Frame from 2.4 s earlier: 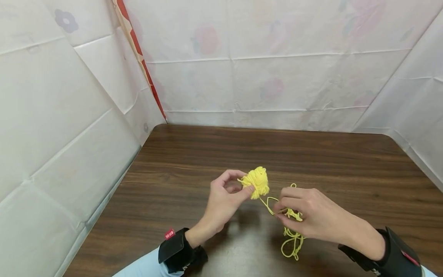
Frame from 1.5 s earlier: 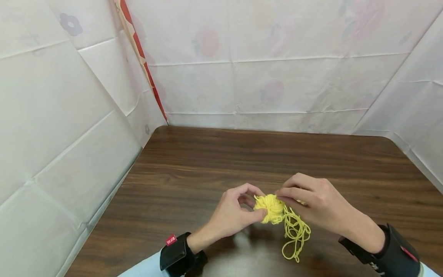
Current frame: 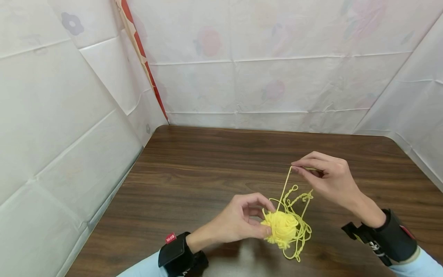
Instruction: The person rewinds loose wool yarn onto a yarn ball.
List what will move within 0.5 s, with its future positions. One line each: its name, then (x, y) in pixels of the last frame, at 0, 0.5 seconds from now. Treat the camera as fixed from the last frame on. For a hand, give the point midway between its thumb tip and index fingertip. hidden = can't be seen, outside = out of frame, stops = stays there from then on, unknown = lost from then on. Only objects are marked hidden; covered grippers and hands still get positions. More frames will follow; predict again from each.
yellow yarn ball: (281, 229) (271, 205)
left hand: (267, 224) (259, 206)

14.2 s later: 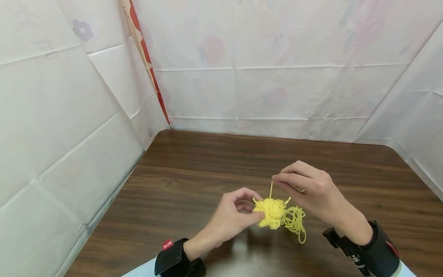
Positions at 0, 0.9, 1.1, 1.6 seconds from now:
yellow yarn ball: hidden (278, 225) (278, 223) (262, 196)
loose yellow yarn strand: hidden (296, 198) (296, 197) (296, 210)

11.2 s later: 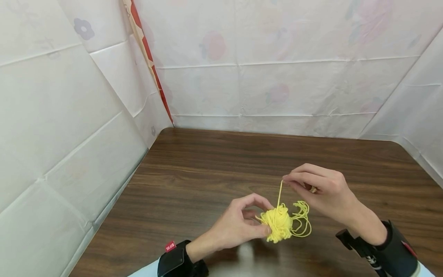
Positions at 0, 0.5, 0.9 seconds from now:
yellow yarn ball: (277, 223) (278, 221) (263, 194)
left hand: (267, 222) (266, 218) (253, 198)

